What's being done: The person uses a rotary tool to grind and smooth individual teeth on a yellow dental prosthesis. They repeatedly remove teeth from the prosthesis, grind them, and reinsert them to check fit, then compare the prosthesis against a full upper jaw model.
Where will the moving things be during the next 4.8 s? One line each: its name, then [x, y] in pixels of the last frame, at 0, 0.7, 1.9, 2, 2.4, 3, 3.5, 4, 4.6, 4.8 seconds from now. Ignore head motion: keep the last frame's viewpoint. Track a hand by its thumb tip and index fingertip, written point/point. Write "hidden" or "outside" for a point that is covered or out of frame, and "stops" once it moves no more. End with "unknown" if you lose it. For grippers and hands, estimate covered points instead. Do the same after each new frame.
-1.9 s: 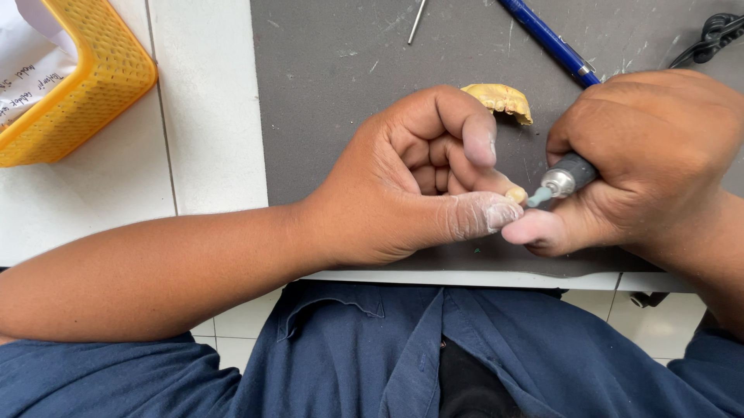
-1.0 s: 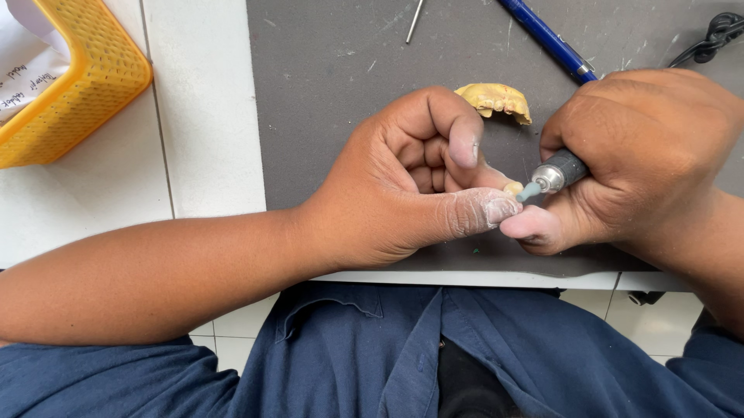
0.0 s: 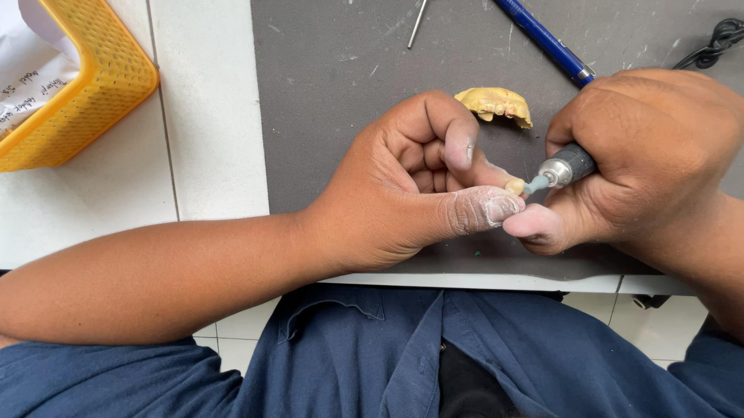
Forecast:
black rotary grinding handpiece: [568, 166] [562, 168] [574, 169] [584, 165] [568, 174] [561, 172] [563, 170] [563, 169] [672, 18] [656, 20]
small ivory tooth crown: [515, 186] [513, 185] [511, 187] [513, 190] [518, 201] [513, 193] [514, 192] [515, 192] [512, 171] [519, 176]
right hand: [488, 233]/[574, 145] [488, 233]/[572, 146] [488, 232]/[579, 152] [491, 237]/[582, 152] [493, 243]/[576, 152] [487, 236]/[569, 151] [487, 234]/[568, 148] [487, 232]/[569, 149] outside/[622, 49] outside/[612, 48]

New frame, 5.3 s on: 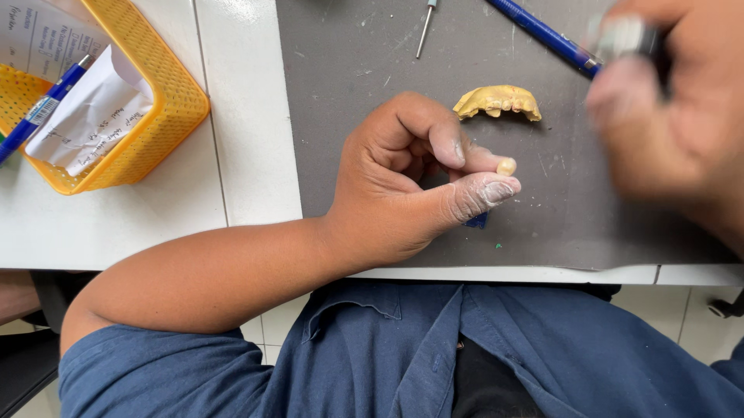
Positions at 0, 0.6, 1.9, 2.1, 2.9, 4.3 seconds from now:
black rotary grinding handpiece: [642, 42] [569, 169] [557, 150] [554, 150] [718, 26] [556, 146]
small ivory tooth crown: [506, 167] [520, 195] [509, 176] [509, 176] [497, 194] [502, 165]
left hand: [489, 188]/[447, 171] [496, 210]/[452, 190] [488, 193]/[484, 153] [486, 195]/[482, 156] [477, 201]/[472, 192] [475, 174]/[464, 161]
right hand: [552, 139]/[606, 97] [501, 230]/[572, 149] [490, 218]/[563, 133] [490, 225]/[564, 134] [607, 104]/[656, 60] [499, 207]/[568, 130]

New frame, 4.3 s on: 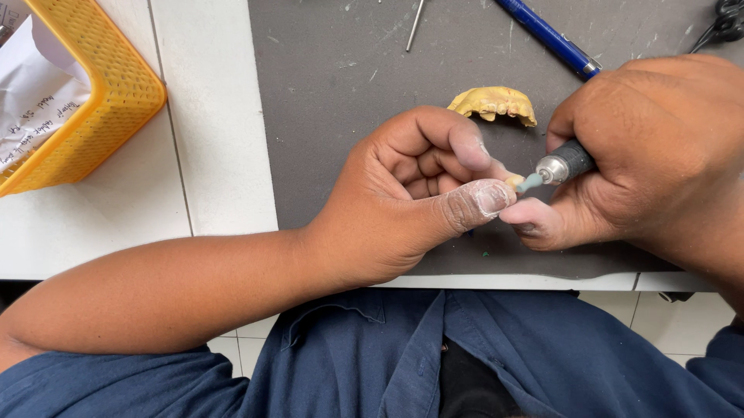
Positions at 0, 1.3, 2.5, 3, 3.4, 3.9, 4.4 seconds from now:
black rotary grinding handpiece: [568, 160] [566, 157] hidden outside outside hidden hidden
yellow dental arch model: [494, 102] [494, 102] [494, 102] [494, 102] [494, 102] [499, 116] [476, 137]
left hand: [483, 191]/[469, 174] [484, 190]/[472, 170] [501, 203]/[470, 177] [491, 203]/[465, 186] [504, 202]/[503, 181] [469, 153]/[491, 125] [462, 167]/[470, 146]
right hand: [502, 222]/[577, 141] [490, 215]/[576, 138] [598, 100]/[631, 52] [525, 203]/[545, 174] [537, 213]/[541, 178] [563, 145]/[570, 113] [526, 150]/[515, 130]

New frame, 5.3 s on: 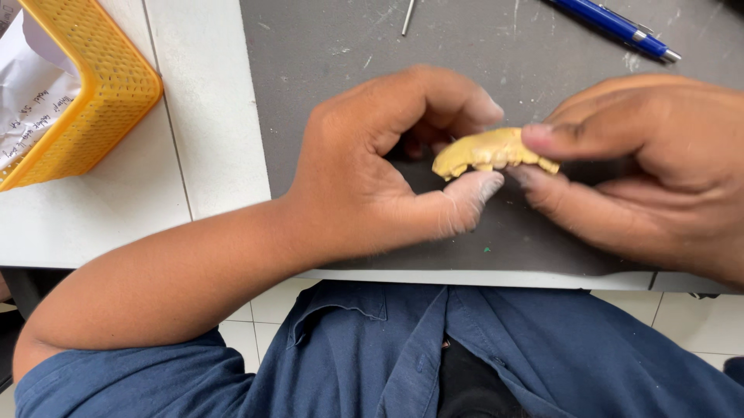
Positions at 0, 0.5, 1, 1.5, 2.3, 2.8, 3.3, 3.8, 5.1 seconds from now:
small ivory tooth crown: [499, 159] [463, 167] [517, 162] [514, 164] [511, 176] [513, 178] stops
yellow dental arch model: [495, 151] [478, 165] [511, 160] [507, 162] [509, 171] [509, 172] [508, 174] [507, 173] [509, 180]
left hand: [484, 182]/[478, 128] [469, 185]/[459, 149] [483, 183]/[468, 152] [485, 187]/[468, 161] [480, 193]/[468, 167] [473, 191]/[468, 170] [471, 190]/[465, 173] [472, 191]/[466, 169] [485, 205]/[469, 169]
right hand: [526, 180]/[520, 154] [498, 193]/[510, 154] [535, 175]/[563, 165] [537, 179]/[559, 144] [533, 197]/[545, 147] [530, 197]/[546, 161] [533, 192]/[542, 159] [532, 195]/[550, 161] [532, 199]/[541, 192]

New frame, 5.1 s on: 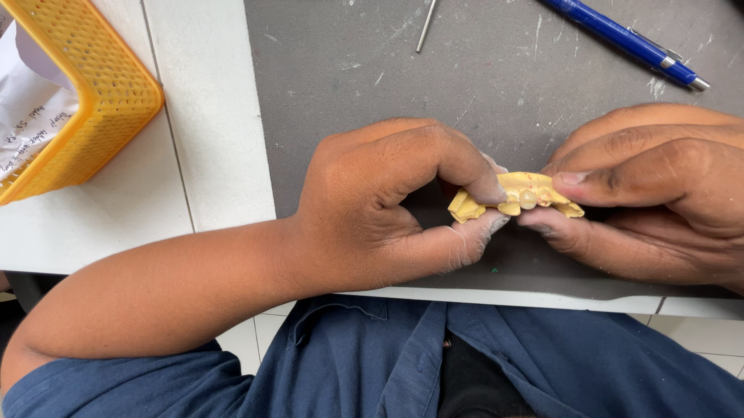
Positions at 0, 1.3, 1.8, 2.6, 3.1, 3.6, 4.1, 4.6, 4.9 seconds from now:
small ivory tooth crown: [528, 200] [523, 195] [520, 208] [507, 191] [503, 198] [501, 203] [502, 202] [503, 201] [499, 210]
yellow dental arch model: [520, 192] [525, 199] [518, 201] [497, 189] [490, 197] [489, 204] [491, 201] [492, 201] [489, 210]
left hand: [500, 230]/[486, 193] [493, 201]/[494, 169] [494, 199]/[506, 176] [492, 220]/[490, 171] [495, 221]/[483, 187] [493, 224]/[494, 190] stops
right hand: [543, 214]/[553, 207] [539, 280]/[548, 229] [512, 285]/[531, 241] [534, 222]/[556, 172] [521, 240]/[539, 192] [517, 241]/[537, 197] [519, 249]/[539, 215] [518, 245]/[541, 213] [523, 253]/[538, 218]

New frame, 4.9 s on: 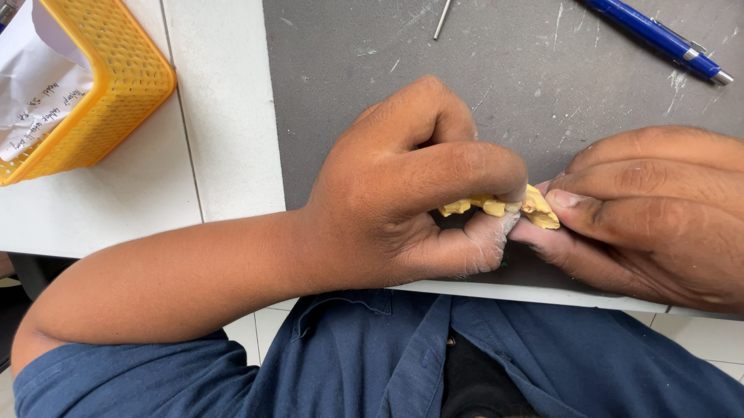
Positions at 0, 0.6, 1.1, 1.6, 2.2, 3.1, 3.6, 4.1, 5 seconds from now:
small ivory tooth crown: [513, 207] [512, 208] [510, 216] [523, 226] [531, 201] [525, 212] [524, 215] [523, 216] [544, 175]
yellow dental arch model: [502, 207] [503, 207] [514, 207] [525, 209] [522, 199] [518, 210] [516, 212] [514, 212] [535, 179]
left hand: [511, 224]/[513, 192] [508, 229]/[509, 191] [497, 223]/[490, 199] [515, 238]/[490, 215] [515, 222]/[512, 186] [503, 220]/[510, 197] [503, 224]/[512, 198] [498, 222]/[511, 198] [505, 205]/[536, 146]
right hand: [532, 250]/[549, 216] [537, 247]/[555, 213] [538, 246]/[544, 232] [552, 255]/[566, 242] [546, 233]/[581, 211] [539, 254]/[565, 231] [539, 248]/[572, 224] [539, 248]/[575, 228] [587, 152]/[606, 123]

